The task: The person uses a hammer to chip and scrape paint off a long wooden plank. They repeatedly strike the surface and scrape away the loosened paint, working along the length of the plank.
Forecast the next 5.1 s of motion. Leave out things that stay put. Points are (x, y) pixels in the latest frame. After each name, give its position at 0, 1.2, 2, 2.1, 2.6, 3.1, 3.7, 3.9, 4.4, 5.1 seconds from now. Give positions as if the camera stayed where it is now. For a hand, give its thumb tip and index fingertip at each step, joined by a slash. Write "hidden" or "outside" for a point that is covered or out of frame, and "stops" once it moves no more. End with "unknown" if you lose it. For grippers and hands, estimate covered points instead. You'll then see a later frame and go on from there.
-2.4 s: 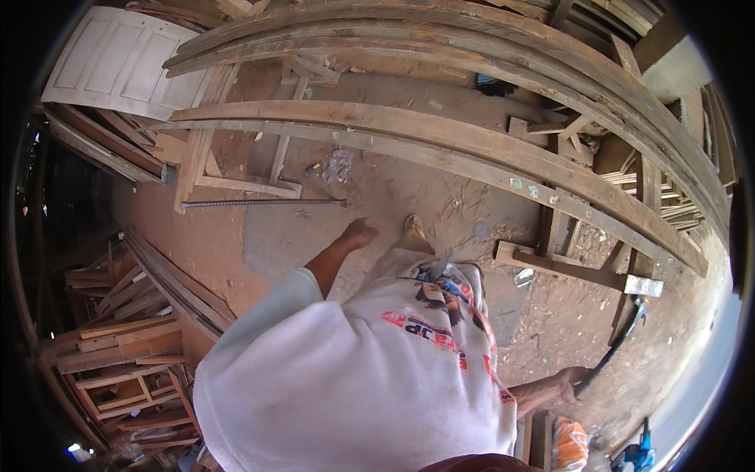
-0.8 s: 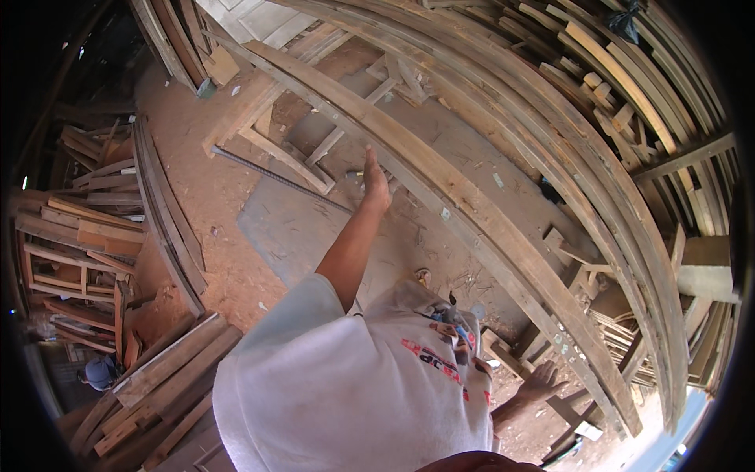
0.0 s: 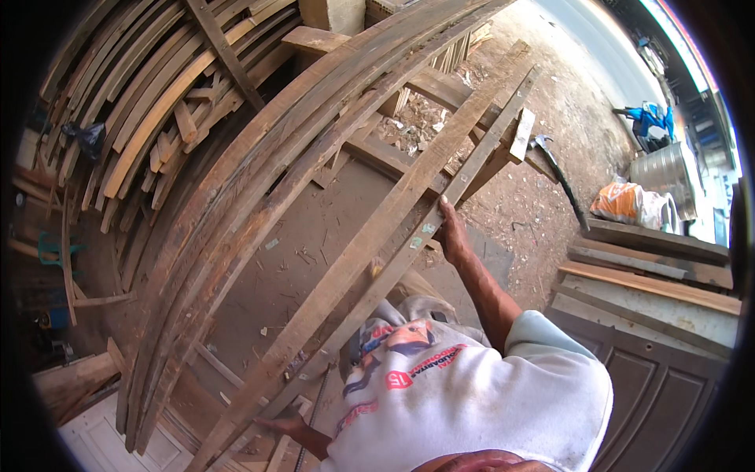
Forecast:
long plank with pale green marks: (372, 295) (340, 336) (314, 345) (311, 347) (295, 337) (272, 347) (261, 311) (261, 294) (324, 266) (328, 225)
left hand: (257, 426)/(257, 404) (250, 437)/(249, 425) (264, 438)/(259, 414) (261, 439)/(255, 415) (248, 430)/(252, 404) (245, 404)/(249, 390) (221, 348)/(235, 336) (219, 324)/(236, 313) (263, 296)/(275, 287) (238, 281)/(247, 272)
right hand: (444, 200)/(429, 205) (392, 261)/(404, 239) (354, 346)/(338, 329) (354, 346)/(339, 328) (346, 339)/(337, 313) (354, 295)/(337, 263) (361, 201)/(340, 179) (367, 179)/(346, 154) (404, 141)/(399, 133) (373, 143)/(359, 112)

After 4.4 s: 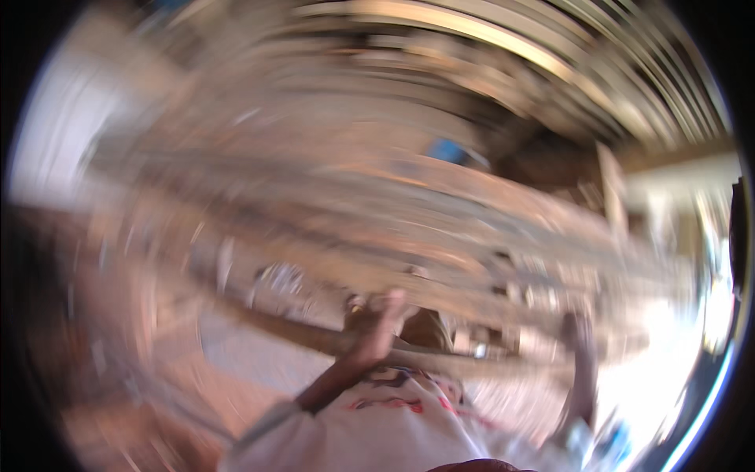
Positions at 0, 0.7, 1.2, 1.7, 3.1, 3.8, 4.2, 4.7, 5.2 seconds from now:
long plank with pale green marks: (413, 291) (495, 293) (430, 267) (385, 243) (387, 238) (465, 257) (403, 148) stops
long brown plank with orange edge: (383, 353) (383, 353) (383, 353) (383, 353) (383, 353) (383, 353) (383, 353) (395, 285) (409, 274)
left hand: (391, 298)/(398, 293) (400, 274)/(404, 265) (367, 272)/(371, 230) (366, 252)/(372, 223) (381, 255)/(395, 221) (366, 255)/(373, 211) (372, 320)/(375, 275) (352, 354)/(374, 317) (391, 356)/(421, 333)
right hand: (558, 328)/(564, 321) (557, 318)/(578, 295) (573, 308)/(588, 292) (578, 298)/(591, 276) (578, 295)/(596, 267) (555, 291)/(580, 265) (506, 346)/(535, 332) (483, 348)/(505, 343) (496, 367)/(516, 359)

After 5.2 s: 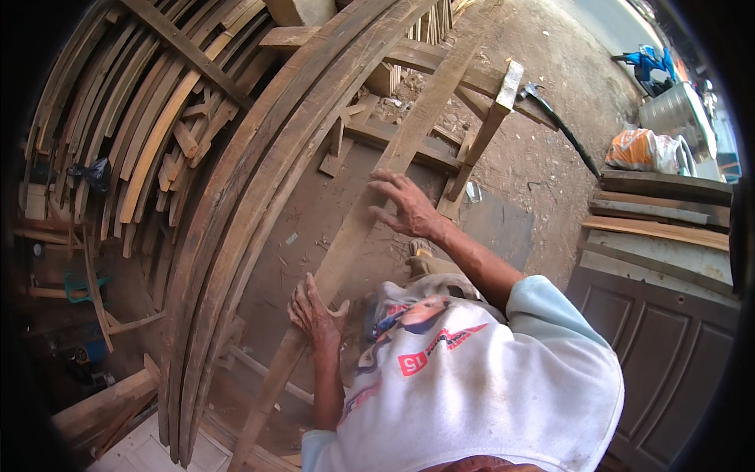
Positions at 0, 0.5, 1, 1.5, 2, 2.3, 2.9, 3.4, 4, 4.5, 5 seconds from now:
black-handled claw hammer: (560, 125) (554, 121) (551, 116) (561, 132) (519, 148) (563, 101) hidden hidden (486, 262) (520, 264) (515, 250)
long brown plank with orange edge: (344, 245) (333, 222) (321, 212) (325, 212) (323, 224) (327, 227) (310, 269) (309, 263) (311, 234) (332, 216) (346, 194)
thin wood strip with white paint: hidden (439, 83) (428, 74) (439, 61) (438, 50) (440, 51) (413, 67) (373, 73) (410, 53) (428, 57) (432, 57)
left hand: (342, 304)/(308, 274) (320, 302)/(303, 266) (311, 293)/(297, 279) (319, 282)/(299, 267) (316, 281)/(298, 267) (318, 278)/(304, 263) (326, 263)/(302, 249) (307, 245)/(286, 238) (291, 238)/(280, 247) (304, 257)/(295, 282) (328, 211)/(302, 210)
right hand: (374, 208)/(374, 184) (552, 130)/(565, 118) (554, 134)/(559, 132) (552, 137)/(559, 139) (518, 166)/(526, 163) (517, 108)/(503, 103) (467, 231)/(480, 226) (488, 256)/(503, 258) (494, 276)/(506, 272) (524, 271)/(528, 275) (522, 256)/(525, 263)

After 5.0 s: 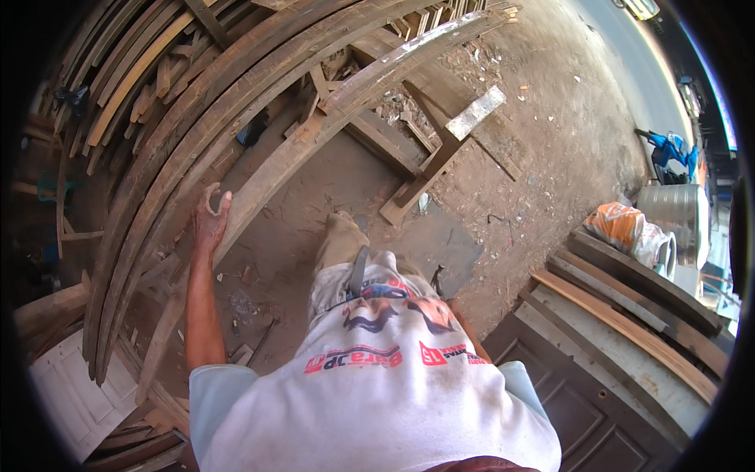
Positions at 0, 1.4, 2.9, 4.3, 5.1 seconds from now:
black-handled claw hammer: (438, 281) hidden hidden (519, 231) (567, 87)
long brown plank with orange edge: (265, 177) (287, 156) (310, 145) (339, 167) (428, 105)
small white-painted wood block: (475, 113) (478, 102) (251, 61) stops
thin wood strip with white paint: (407, 55) (410, 50) (420, 69) (446, 96) (457, 92)
left hand: (232, 194)/(216, 185) (470, 121)/(466, 98) (323, 166)/(296, 144) (345, 191)/(315, 159) (432, 124)/(407, 93)
right hand: (442, 290)/(444, 297) (478, 247)/(481, 257) (451, 283)/(455, 294) (515, 248)/(515, 249) (558, 90)/(548, 96)

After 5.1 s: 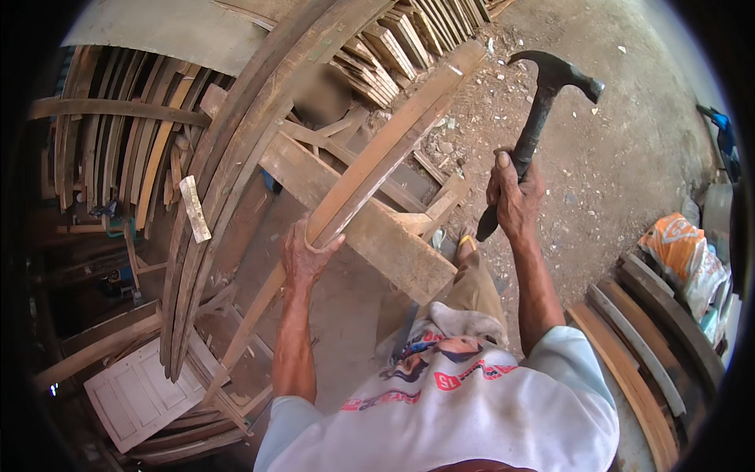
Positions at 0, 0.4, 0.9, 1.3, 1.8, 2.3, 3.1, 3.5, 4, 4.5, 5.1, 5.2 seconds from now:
black-handled claw hammer: (528, 139) (494, 139) (470, 147) (501, 117) (473, 142) (474, 145) (481, 140) (465, 154) (466, 158) (476, 152) (477, 158) (466, 171)
long brown plank with orange edge: (313, 234) (319, 221) (319, 225) (318, 218) (316, 222) (318, 217) stops
right hand: (500, 158)/(496, 161) (488, 147)/(483, 163) (452, 154)/(452, 175) (495, 133)/(511, 146) (454, 159)/(457, 175) (465, 156)/(467, 180) (466, 155)/(473, 169) (449, 172)/(458, 184) (464, 177)/(468, 199) (479, 169)/(490, 192) (474, 180)/(483, 202) (458, 193)/(464, 215)

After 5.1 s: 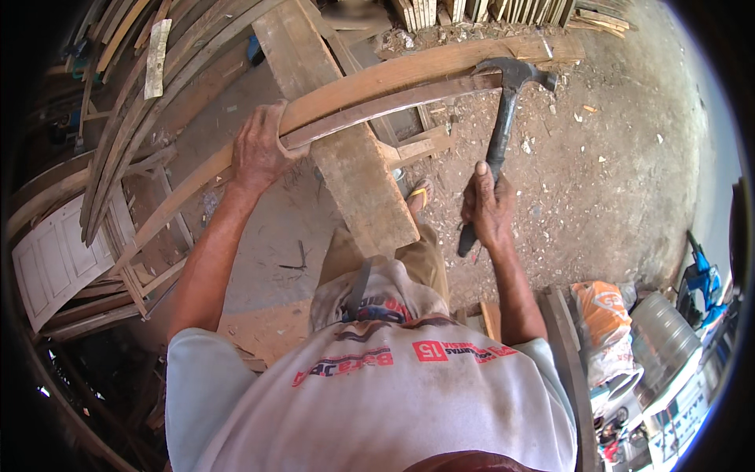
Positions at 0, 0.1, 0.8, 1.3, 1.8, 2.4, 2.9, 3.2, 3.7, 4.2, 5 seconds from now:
black-handled claw hammer: (498, 142) (478, 147) (471, 148) (476, 148) (513, 145) (527, 147) (526, 156) (528, 157) (559, 149) (553, 152) (539, 189)
long brown plank with orange edge: (288, 118) (289, 116) (291, 114) (288, 118) (285, 120) (286, 121) (300, 110) (289, 120) (291, 116) (296, 115) (261, 137)
thin wood strip with white paint: (389, 104) (389, 103) (384, 102) (383, 108) (390, 116) (403, 110) (406, 101) (401, 109) (406, 111) (410, 108) (378, 123)
left hand: (300, 142)/(285, 102) (300, 138)/(286, 98) (300, 139)/(286, 99) (300, 140)/(284, 102) (294, 143)/(278, 103) (297, 146)/(281, 102) (311, 139)/(294, 94) (291, 147)/(276, 99) (301, 151)/(282, 97) (311, 149)/(288, 95) (461, 134)/(436, 122)
right hand: (483, 162)/(477, 186) (459, 165)/(449, 187) (447, 165)/(439, 179) (460, 183)/(450, 206) (521, 181)/(519, 207) (505, 177)/(497, 198) (505, 168)/(499, 190) (507, 179)/(510, 201) (553, 185)/(564, 203) (539, 189)/(548, 202) (539, 225)/(546, 233)

